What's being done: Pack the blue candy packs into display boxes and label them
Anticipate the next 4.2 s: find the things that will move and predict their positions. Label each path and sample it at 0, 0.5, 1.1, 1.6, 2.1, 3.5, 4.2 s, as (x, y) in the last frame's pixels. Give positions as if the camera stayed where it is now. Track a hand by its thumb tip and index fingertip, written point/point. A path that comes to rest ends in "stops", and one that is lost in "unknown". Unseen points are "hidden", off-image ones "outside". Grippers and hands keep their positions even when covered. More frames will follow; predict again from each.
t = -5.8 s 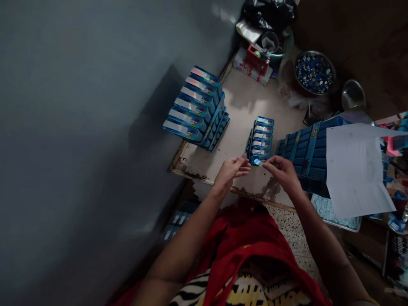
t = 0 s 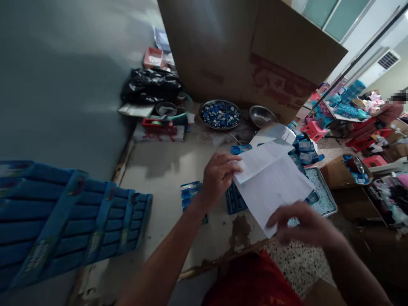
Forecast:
white sticker backing sheet: (271, 185) (269, 186) (263, 198) (263, 205) (265, 207) (269, 208) (270, 207)
left hand: (235, 166)/(240, 170) (230, 176)/(237, 181) (252, 146)/(251, 146) (263, 152)/(263, 154) (269, 153)/(268, 157) (276, 157)/(276, 160) (276, 154)/(276, 157)
right hand: (274, 233)/(265, 227) (288, 150)/(284, 137) (280, 155)/(278, 146) (271, 156)/(263, 146) (282, 163)/(269, 156) (286, 168)/(282, 170) (281, 163)/(277, 167)

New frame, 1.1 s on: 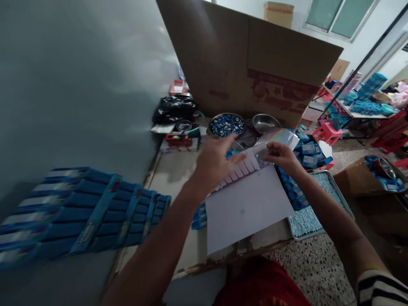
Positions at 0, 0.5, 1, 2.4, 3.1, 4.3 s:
white sticker backing sheet: (245, 200) (249, 207) (251, 208) (254, 210) (255, 209) (259, 181)
holographic label strip: hidden hidden hidden (265, 170) (261, 170) (168, 240)
left hand: (230, 151)/(231, 151) (249, 156)/(250, 158) (255, 157)/(256, 161) (261, 160)/(262, 163) (262, 158)/(263, 161) (131, 228)/(173, 230)
right hand: (261, 158)/(261, 150) (257, 160)/(250, 151) (270, 166)/(257, 160) (272, 171)/(269, 173) (267, 166)/(265, 170) (164, 239)/(177, 239)

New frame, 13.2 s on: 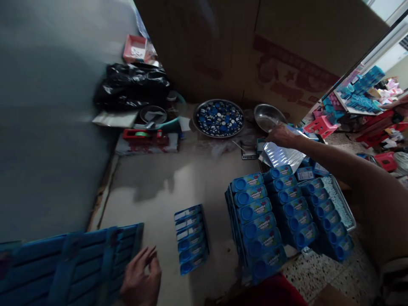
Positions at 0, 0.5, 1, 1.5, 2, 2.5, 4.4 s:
shiny holographic sticker sheet: hidden (287, 153) (293, 150) hidden hidden hidden outside
left hand: (155, 255)/(156, 245) (167, 234)/(166, 226) (159, 228)/(155, 224) unknown

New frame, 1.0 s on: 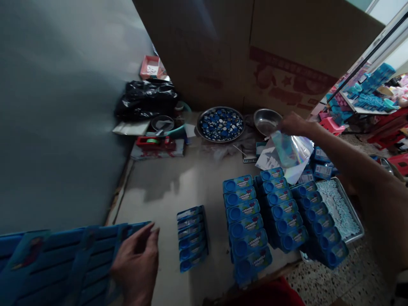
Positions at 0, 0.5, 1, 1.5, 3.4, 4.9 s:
shiny holographic sticker sheet: (290, 153) hidden hidden hidden outside outside

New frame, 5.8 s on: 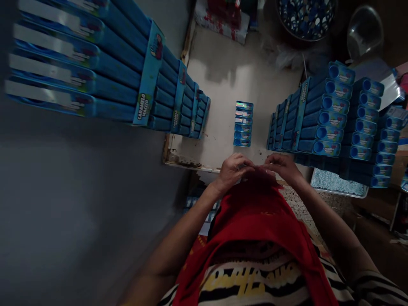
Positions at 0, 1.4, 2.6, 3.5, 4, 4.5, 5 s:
shiny holographic sticker sheet: (258, 177) (247, 169) (245, 166) (250, 173) (252, 166) stops
left hand: (253, 166)/(253, 167) (237, 163)/(239, 160) (231, 159)/(233, 151) (237, 160)/(232, 161) (231, 151)/(228, 154) (229, 153)/(224, 158) (224, 154)/(220, 158)
right hand: (262, 166)/(266, 168) (248, 162)/(246, 166) (245, 158)/(244, 161) (248, 162)/(250, 165) (240, 151)/(238, 145) (234, 165)/(227, 156) (225, 165)/(226, 160)

